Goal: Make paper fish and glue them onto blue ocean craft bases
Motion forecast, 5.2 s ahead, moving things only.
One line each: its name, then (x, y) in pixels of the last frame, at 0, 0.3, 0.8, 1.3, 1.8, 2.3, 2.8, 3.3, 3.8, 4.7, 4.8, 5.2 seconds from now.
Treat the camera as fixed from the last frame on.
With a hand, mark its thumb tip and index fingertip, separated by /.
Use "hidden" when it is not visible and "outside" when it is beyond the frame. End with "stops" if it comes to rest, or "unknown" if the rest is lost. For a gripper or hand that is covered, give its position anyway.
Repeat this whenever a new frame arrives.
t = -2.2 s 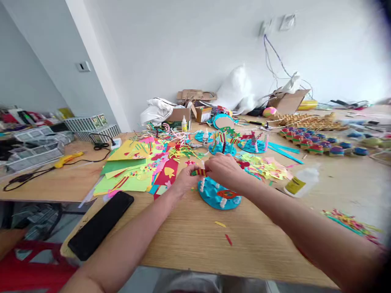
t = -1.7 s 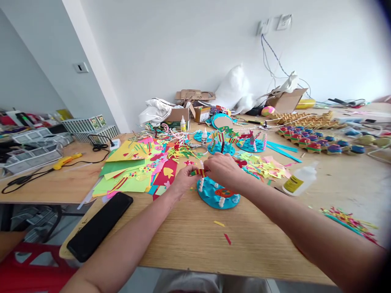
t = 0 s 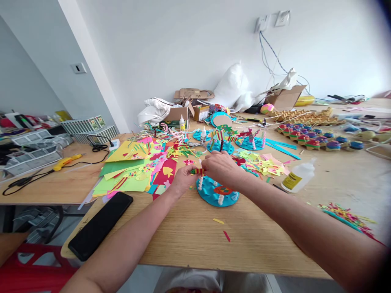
left hand: (202, 175)/(203, 173) (202, 176)/(202, 172) (202, 177)/(203, 172) (202, 177)/(202, 173) (202, 177)/(200, 169) (204, 173)/(203, 171) (203, 176)/(199, 170) (205, 177)/(201, 165) (205, 178)/(201, 167) (188, 162)/(195, 164) (185, 160)/(192, 163) (182, 159)/(189, 161)
right hand: (206, 170)/(208, 172) (207, 169)/(208, 172) (208, 169)/(208, 172) (208, 169)/(208, 172) (208, 169)/(209, 172) (206, 169)/(208, 172) (207, 170)/(208, 172) (207, 169)/(208, 172) (208, 168)/(209, 171) (228, 162)/(225, 165) (241, 170)/(233, 172) (261, 206)/(253, 208)

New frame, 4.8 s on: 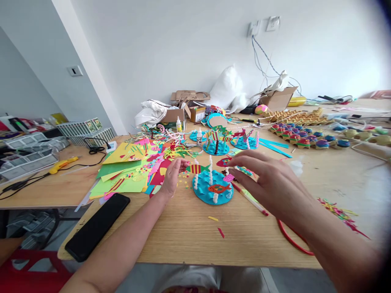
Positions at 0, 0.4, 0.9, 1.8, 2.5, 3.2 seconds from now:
pink paper fish with a green and yellow striped side: hidden hidden (169, 190) (168, 190) (178, 190) (194, 190)
left hand: (180, 161)/(187, 163) (177, 160)/(184, 162) (173, 162)/(172, 158) (164, 186)/(170, 184) (167, 194)/(172, 196) (188, 187)/(186, 174)
right hand: (231, 168)/(225, 170) (251, 202)/(244, 204) (248, 216)/(241, 211) (245, 226)/(239, 221) (248, 229)/(239, 224) (239, 222)/(231, 212)

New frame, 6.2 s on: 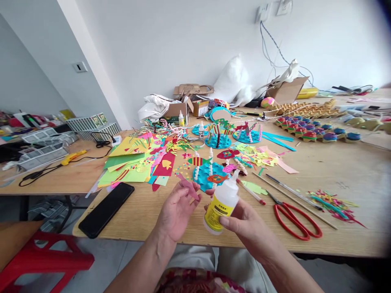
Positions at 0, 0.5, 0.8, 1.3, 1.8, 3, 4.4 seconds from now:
pink paper fish with a green and yellow striped side: (188, 186) (199, 196) (203, 197) (189, 196) (191, 190) (192, 201) (191, 204)
large glue bottle with yellow label: (221, 207) (229, 208) (233, 208) (240, 210) (245, 205) (219, 189) (194, 188)
left hand: (189, 189)/(188, 186) (201, 199)/(201, 195) (190, 194)/(196, 190) (187, 197)/(184, 196) (192, 192)/(188, 187) (185, 198)/(188, 191) (183, 200)/(188, 195)
right hand: (221, 218)/(210, 194) (229, 213)/(218, 195) (235, 212)/(223, 195) (235, 222)/(226, 201) (243, 211)/(246, 201) (218, 194)/(222, 182) (189, 192)/(197, 186)

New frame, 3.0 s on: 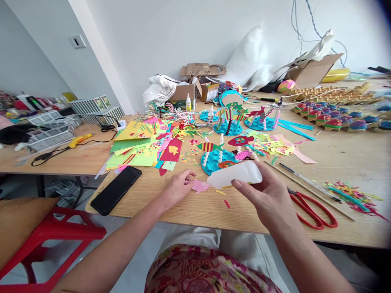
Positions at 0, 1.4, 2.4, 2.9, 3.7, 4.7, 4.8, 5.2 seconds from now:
large glue bottle with yellow label: (235, 175) (207, 173) (205, 174) (206, 175) (204, 174) (201, 174) (202, 175) (204, 174)
right hand: (233, 180)/(237, 168) (201, 177)/(208, 171) (199, 179)/(206, 170) stops

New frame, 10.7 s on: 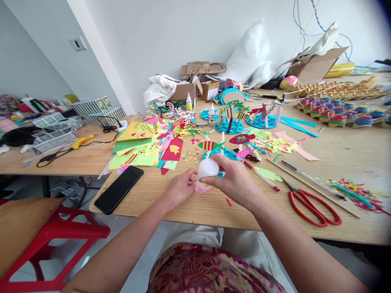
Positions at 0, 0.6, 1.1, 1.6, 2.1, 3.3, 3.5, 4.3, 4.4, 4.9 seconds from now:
large glue bottle with yellow label: (207, 171) (204, 174) (208, 172) (208, 172) (206, 172) (212, 173) (213, 172) (213, 173) (219, 172) (241, 173)
left hand: (192, 185)/(197, 180) (195, 185)/(198, 179) (193, 185)/(198, 179) (194, 184)/(198, 179) (192, 184)/(198, 179) (194, 185)/(199, 177) (193, 185)/(200, 176) (195, 185)/(199, 176) (195, 185)/(199, 175) (194, 180)/(195, 171)
right hand: (200, 179)/(207, 170) (199, 181)/(205, 174) (202, 180)/(209, 172) (201, 179)/(208, 171) (200, 180)/(207, 171) (206, 178)/(213, 171) (206, 177)/(215, 169) (207, 179)/(215, 172) (214, 176)/(221, 168) (253, 166)/(250, 163)

